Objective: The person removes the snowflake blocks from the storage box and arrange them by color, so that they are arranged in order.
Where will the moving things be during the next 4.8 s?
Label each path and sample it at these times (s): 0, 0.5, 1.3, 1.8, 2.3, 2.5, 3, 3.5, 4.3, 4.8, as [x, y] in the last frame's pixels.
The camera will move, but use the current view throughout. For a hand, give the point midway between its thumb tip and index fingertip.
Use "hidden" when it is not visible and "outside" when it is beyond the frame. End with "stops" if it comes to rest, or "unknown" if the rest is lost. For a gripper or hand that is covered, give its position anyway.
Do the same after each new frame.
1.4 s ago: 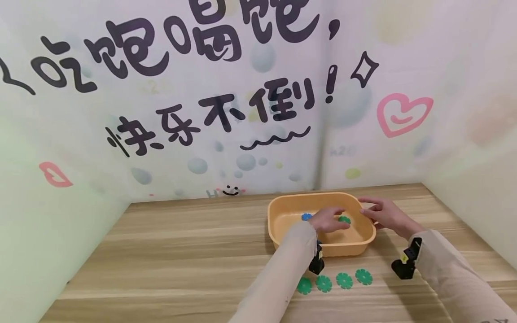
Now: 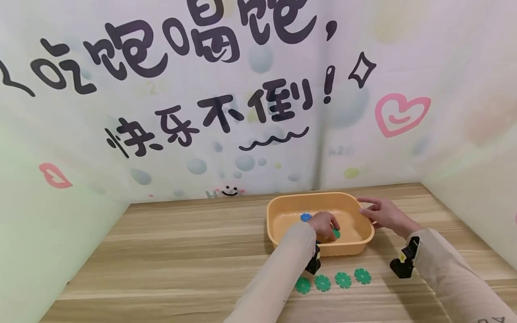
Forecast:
green snowflake block: [336, 234] [329, 238] [326, 235] [319, 241] [296, 271] [289, 278] [280, 287] stops
left hand: [336, 236] [329, 239] [328, 234] [321, 238] [298, 265] [292, 272] [283, 279] [287, 281] [289, 272] [302, 226]

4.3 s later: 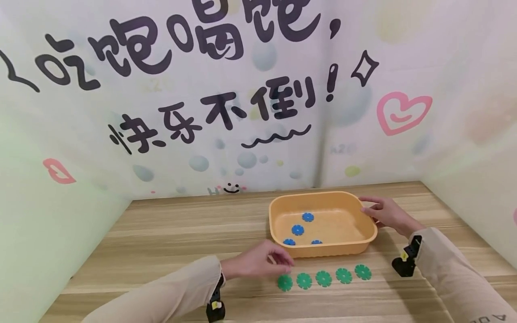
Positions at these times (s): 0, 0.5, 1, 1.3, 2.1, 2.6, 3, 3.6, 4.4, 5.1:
blue snowflake block: [308, 216] [308, 216] [308, 216] [309, 216] [307, 225] [306, 226] [308, 229] [314, 228] [353, 283] [375, 290]
left hand: [291, 267] [303, 223] [311, 214] [312, 216] [308, 226] [307, 226] [307, 225] [314, 225] [353, 277] [377, 287]

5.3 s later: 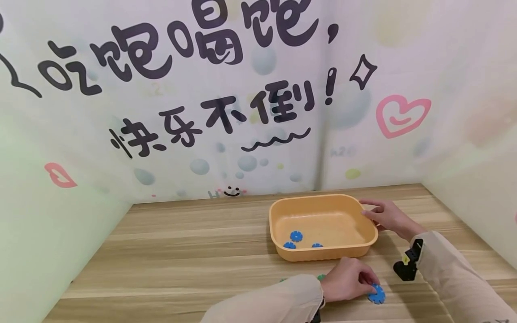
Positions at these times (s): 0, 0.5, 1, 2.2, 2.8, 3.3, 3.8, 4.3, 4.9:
blue snowflake block: [296, 236] [296, 236] [296, 236] [296, 236] [290, 234] [297, 238] [300, 239] [304, 239] [308, 236]
left hand: [378, 290] [378, 289] [375, 281] [307, 230] [301, 230] [304, 229] [300, 235] [303, 240] [309, 233]

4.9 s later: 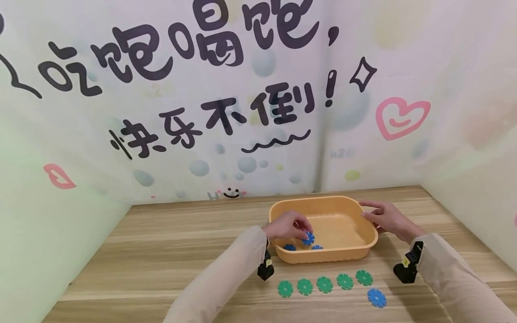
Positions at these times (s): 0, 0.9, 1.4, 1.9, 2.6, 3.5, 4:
blue snowflake block: [308, 238] [332, 250] [355, 291] [359, 302] stops
left hand: [309, 235] [332, 246] [357, 286] [361, 295] [360, 296] [335, 244] [309, 237]

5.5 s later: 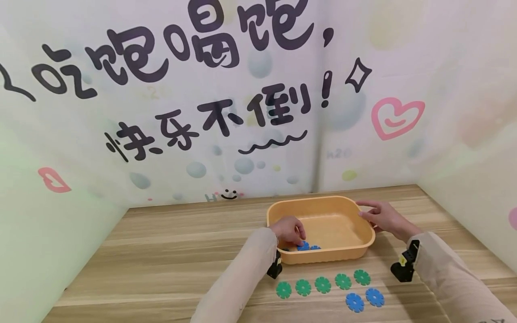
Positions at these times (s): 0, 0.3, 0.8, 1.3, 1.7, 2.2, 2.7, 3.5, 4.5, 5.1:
blue snowflake block: [303, 246] [305, 245] [303, 244] [310, 241] [314, 241] [321, 273] [333, 299] [335, 306] stops
left hand: [302, 242] [303, 243] [302, 245] [311, 238] [315, 237] [321, 267] [336, 293] [339, 300] [336, 252] [338, 245]

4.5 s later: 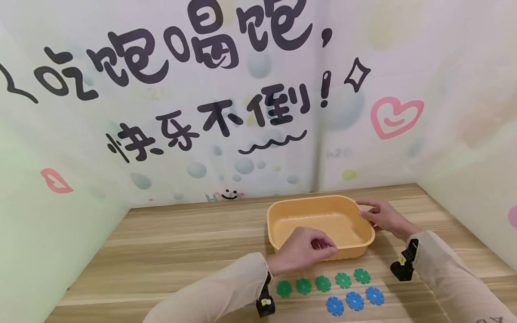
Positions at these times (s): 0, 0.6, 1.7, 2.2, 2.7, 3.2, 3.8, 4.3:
left hand: [336, 250] [338, 244] [330, 244] [318, 247] [313, 247] [309, 244] [311, 237] [310, 239]

